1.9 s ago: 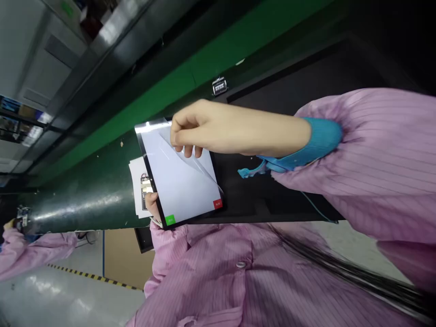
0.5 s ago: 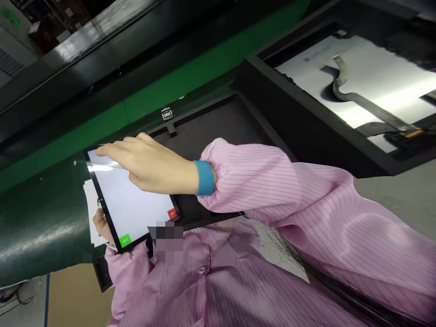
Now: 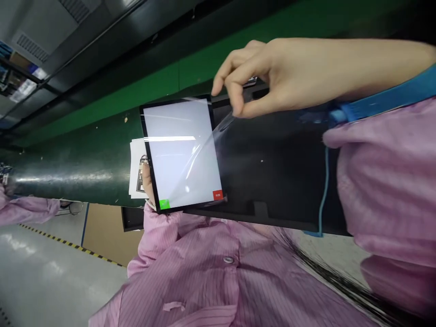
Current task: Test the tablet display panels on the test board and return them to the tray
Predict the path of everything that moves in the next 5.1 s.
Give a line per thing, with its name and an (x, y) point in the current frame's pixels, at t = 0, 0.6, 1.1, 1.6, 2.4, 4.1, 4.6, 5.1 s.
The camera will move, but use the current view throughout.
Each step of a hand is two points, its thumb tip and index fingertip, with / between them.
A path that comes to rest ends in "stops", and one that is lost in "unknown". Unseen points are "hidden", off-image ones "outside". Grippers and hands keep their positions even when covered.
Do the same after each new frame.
tablet display panel: (183, 154) (186, 151) (184, 158) (179, 160) (195, 155) hidden (212, 165) (204, 159)
clear protective film: (201, 154) (236, 156) hidden hidden hidden hidden hidden hidden
right hand: (243, 105)/(238, 112) (225, 109)/(230, 99) (183, 138)/(176, 102) (173, 164)/(168, 153) (186, 109)/(185, 83) unknown

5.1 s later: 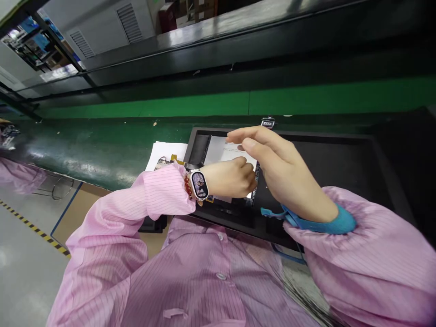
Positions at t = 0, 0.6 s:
left hand: (248, 180)/(247, 182) (175, 157)/(181, 159)
right hand: (239, 144)/(226, 142) (187, 169)/(186, 173)

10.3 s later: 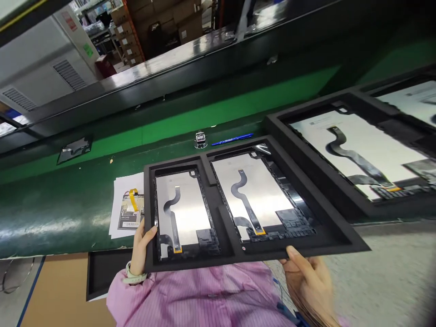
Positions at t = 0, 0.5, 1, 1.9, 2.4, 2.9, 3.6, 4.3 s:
tablet display panel: (183, 212) (184, 198) (185, 193) stops
tablet display panel: (258, 195) (256, 185) (255, 181) stops
black foam tray: (225, 204) (222, 194) (221, 189) stops
blue pen: (232, 140) hidden hidden hidden (242, 245) (358, 244) (343, 215) (325, 215)
blue pen cap: hidden hidden hidden hidden (206, 245) (183, 252) hidden hidden
left hand: (156, 225)/(155, 216) (156, 212)/(151, 204) (164, 222)/(170, 205) (166, 219)/(170, 207) (216, 250)/(212, 241) (186, 252)/(189, 261) (228, 238)/(228, 234) (227, 241)/(229, 235)
right hand: (282, 244)/(286, 233) (281, 235)/(287, 259) (265, 124)/(266, 149) unknown

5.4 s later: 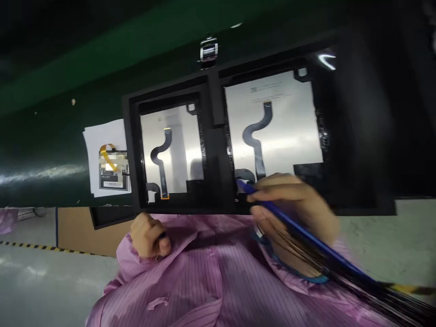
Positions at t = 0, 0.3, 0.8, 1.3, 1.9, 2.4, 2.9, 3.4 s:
tablet display panel: (172, 151) (172, 151) (172, 151) (172, 151) (158, 149) (107, 151) (122, 164) (122, 161)
blue pen: (303, 232) (202, 206) (197, 207) (210, 185) (218, 210) (154, 203) (174, 192) (172, 196)
blue pen cap: hidden (150, 212) (150, 212) (138, 209) (122, 204) hidden hidden hidden
right hand: (246, 203)/(249, 200) (177, 196)/(183, 204) (170, 198)/(183, 206) (195, 179)/(202, 170) (182, 194)/(187, 174) (124, 191)/(112, 173) (145, 185)/(143, 180) (139, 193)/(148, 186)

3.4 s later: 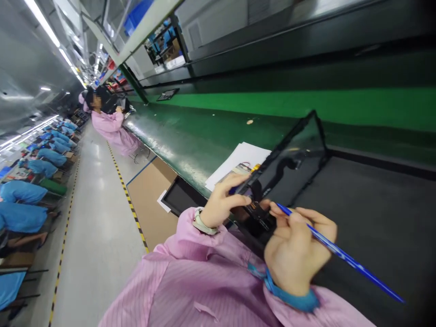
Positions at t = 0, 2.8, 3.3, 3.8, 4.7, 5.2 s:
tablet display panel: (283, 173) (344, 207) stops

